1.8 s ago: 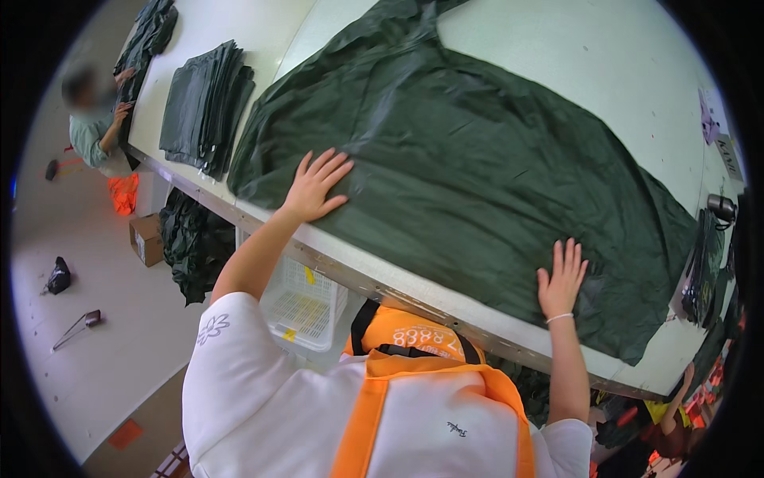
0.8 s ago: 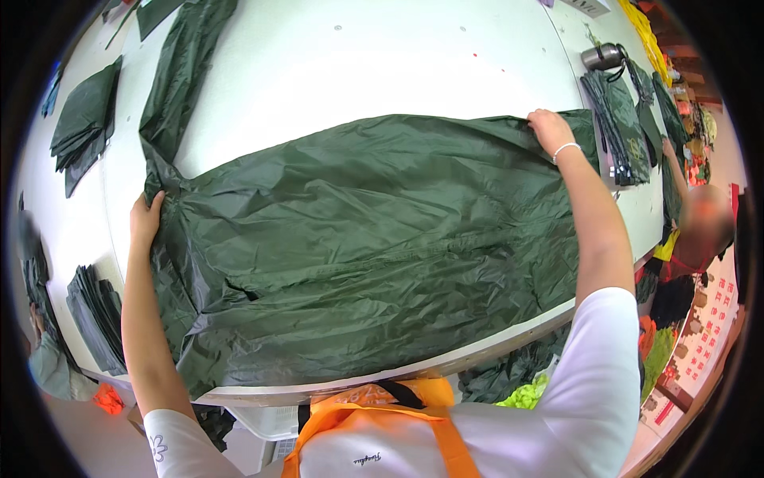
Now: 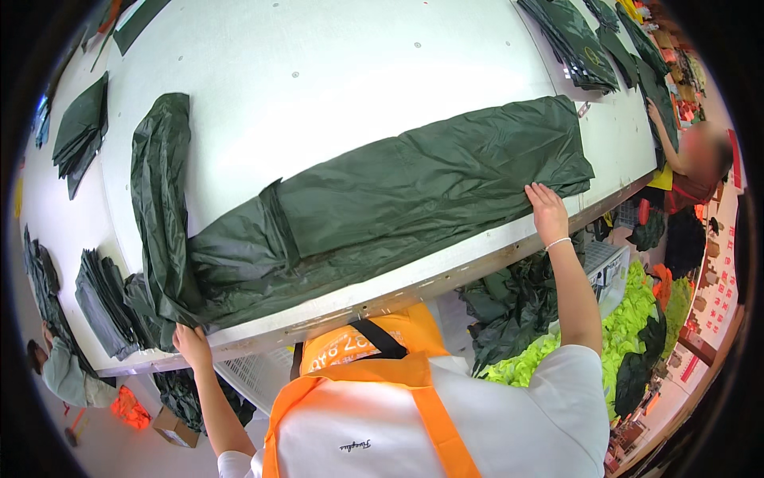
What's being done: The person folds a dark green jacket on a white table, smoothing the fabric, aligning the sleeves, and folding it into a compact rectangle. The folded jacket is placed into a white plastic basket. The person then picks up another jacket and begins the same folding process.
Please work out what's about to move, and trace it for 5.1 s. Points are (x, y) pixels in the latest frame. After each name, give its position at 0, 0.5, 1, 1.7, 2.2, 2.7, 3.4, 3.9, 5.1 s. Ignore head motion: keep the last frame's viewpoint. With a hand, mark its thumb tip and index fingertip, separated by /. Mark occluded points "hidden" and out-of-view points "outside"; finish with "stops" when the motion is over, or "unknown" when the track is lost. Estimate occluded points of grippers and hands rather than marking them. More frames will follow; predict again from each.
dark green jacket: (364, 215) (325, 230) (327, 224) (294, 236) (262, 251) (243, 272) (249, 288) (308, 226) (349, 225)
left hand: (194, 326)/(187, 320) (194, 337)/(181, 332) (349, 255)/(328, 228) (285, 294)/(248, 280) (282, 330)/(263, 311) (144, 306)/(124, 291) (144, 287)/(137, 275) (206, 282)/(172, 264) (237, 269)/(199, 241)
right hand: (540, 202)/(531, 184) (537, 211)/(529, 201) (249, 231)/(250, 212) (279, 181)/(292, 166) (163, 110)/(177, 101) (231, 81)/(251, 74) (644, 360)/(651, 342) (524, 183)/(522, 178) (409, 193)/(414, 159)

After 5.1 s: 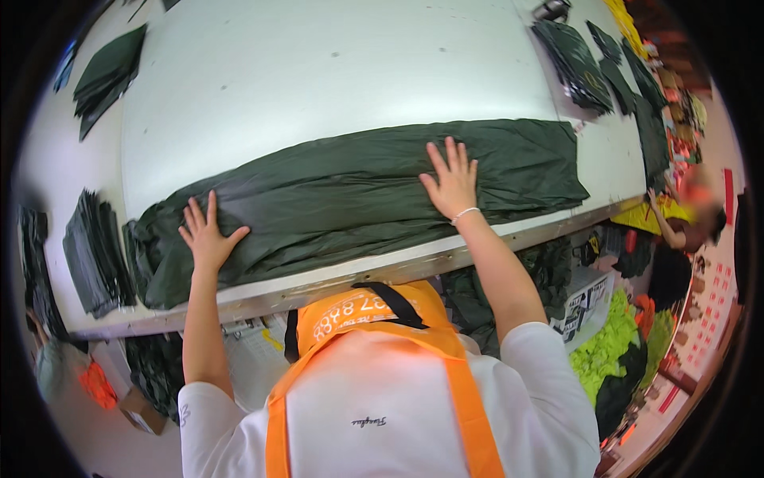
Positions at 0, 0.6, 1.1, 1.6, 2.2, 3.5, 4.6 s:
dark green jacket: (364, 197) (393, 184) (374, 216) (222, 249) (256, 229) (224, 226) (218, 252)
right hand: (423, 175)/(432, 145) (534, 188)/(545, 204) (630, 100)/(594, 72) (170, 271)/(159, 245) (349, 128)/(357, 119) (230, 224)/(221, 212) (144, 257)/(119, 256)

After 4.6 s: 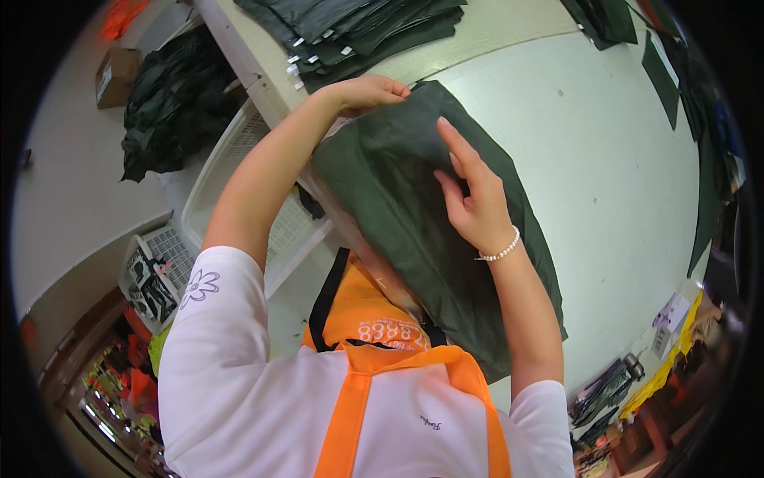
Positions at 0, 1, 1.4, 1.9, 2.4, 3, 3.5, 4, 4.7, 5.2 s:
dark green jacket: (430, 215) (448, 204) (459, 223) (472, 276) (458, 230) (456, 240) (451, 235) (462, 250) (473, 254) (493, 253)
left hand: (407, 102)/(410, 105) (391, 203)/(383, 176) (396, 219)/(360, 179) (388, 357)/(411, 304) (388, 199)/(371, 184) (455, 211)/(483, 172) (440, 188)/(468, 153) (503, 249)/(534, 222) (499, 217)/(523, 171) (507, 211)/(532, 173)
right hand: (448, 164)/(447, 114) (493, 157)/(498, 142) (504, 154)/(506, 113) (587, 273)/(586, 256) (505, 140)/(505, 136) (503, 149)/(514, 148) (538, 335)/(522, 319) (549, 332)/(547, 337) (517, 194)/(518, 186) (474, 254)/(502, 227)

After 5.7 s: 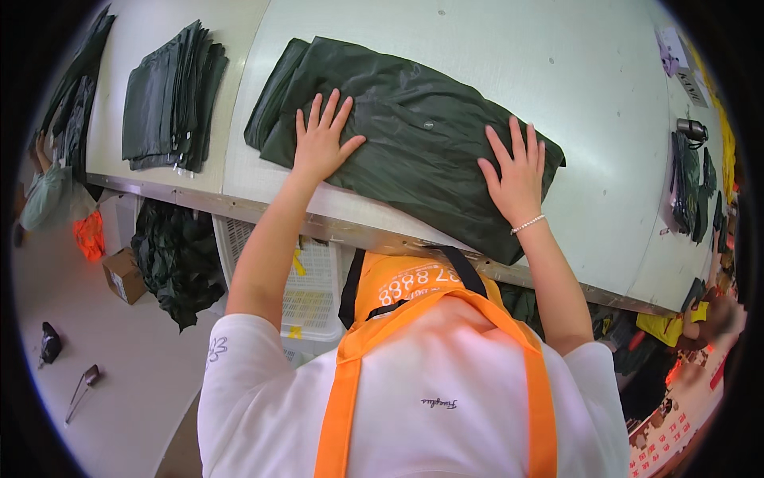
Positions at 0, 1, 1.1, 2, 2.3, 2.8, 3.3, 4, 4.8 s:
dark green jacket: (412, 137) (436, 159) (430, 159) (440, 155) (440, 152) (482, 117) (465, 184) (465, 182) (450, 202)
left hand: (360, 135)/(351, 98) (441, 160)/(469, 140) (431, 158)/(458, 140) (375, 176)/(364, 166) (368, 97)/(359, 100) (408, 96)/(401, 76) (406, 264)/(406, 252) (429, 184)/(395, 134) (415, 249)/(388, 226)
right hand: (479, 156)/(484, 126) (440, 93)/(450, 87) (432, 82)/(445, 82) (493, 179)/(514, 172) (506, 97)/(498, 102) (557, 119)/(555, 97) (517, 247)/(518, 240) (484, 189)/(511, 158) (488, 212)/(537, 195)

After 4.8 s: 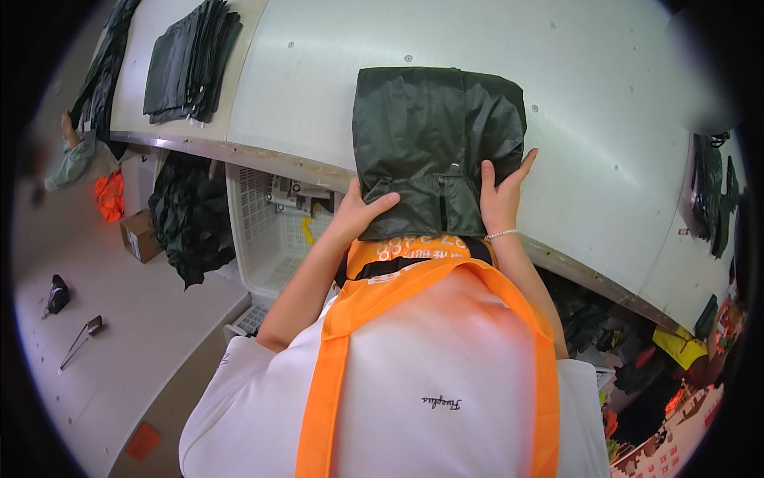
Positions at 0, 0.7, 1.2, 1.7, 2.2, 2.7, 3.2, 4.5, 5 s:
dark green jacket: (437, 149) (449, 145) (444, 124) (482, 129) (481, 137) (482, 136) (474, 138) (472, 129) (434, 145)
pink thread snips: (684, 232) (684, 232) (684, 232) (683, 231) (668, 179) (509, 170) (491, 164) (644, 204) (644, 204)
left hand: (397, 195)/(376, 176) (408, 188)/(382, 161) (382, 150)/(358, 119) (442, 170)/(432, 138) (433, 154)/(430, 149) (450, 142)/(447, 144) (447, 142)/(444, 146) (419, 143)/(374, 123) (398, 194)/(361, 165)
right hand: (478, 162)/(535, 150) (462, 173)/(534, 157) (638, 187)/(641, 187) (677, 224)/(675, 234) (659, 175)/(650, 179) (482, 139)/(479, 126) (479, 141)/(476, 132) (525, 149)/(552, 144) (452, 179)/(526, 164)

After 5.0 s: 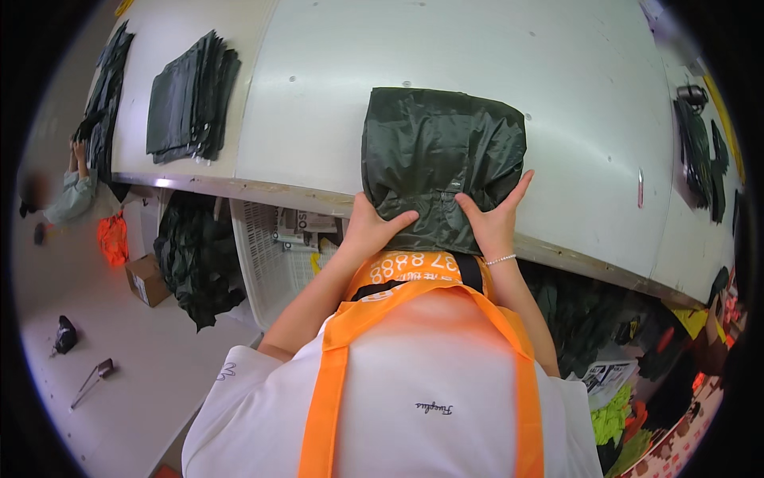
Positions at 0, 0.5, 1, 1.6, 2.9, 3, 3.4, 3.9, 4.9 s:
dark green jacket: (442, 165) (361, 62) (336, 77) (504, 127) (434, 131) (442, 130) (466, 187) (444, 198) (428, 138)
dark green zip pouch: (183, 100) (183, 100) (169, 106) (355, 83) (416, 51) (419, 39) (405, 87) (423, 82) (440, 66)
left hand: (412, 215)/(373, 191) (386, 121)/(381, 102) (199, 102)/(188, 96) (405, 150)/(397, 125) (379, 122)/(381, 134) (376, 111)/(373, 126) (445, 183)/(433, 166) (474, 170)/(474, 165) (419, 146)/(421, 133)
right hand: (462, 194)/(528, 171) (326, 121)/(354, 69) (356, 126)/(337, 73) (490, 156)/(522, 126) (445, 157)/(459, 122) (454, 153)/(469, 115) (444, 159)/(451, 144) (434, 160)/(440, 140) (466, 107)/(471, 98)

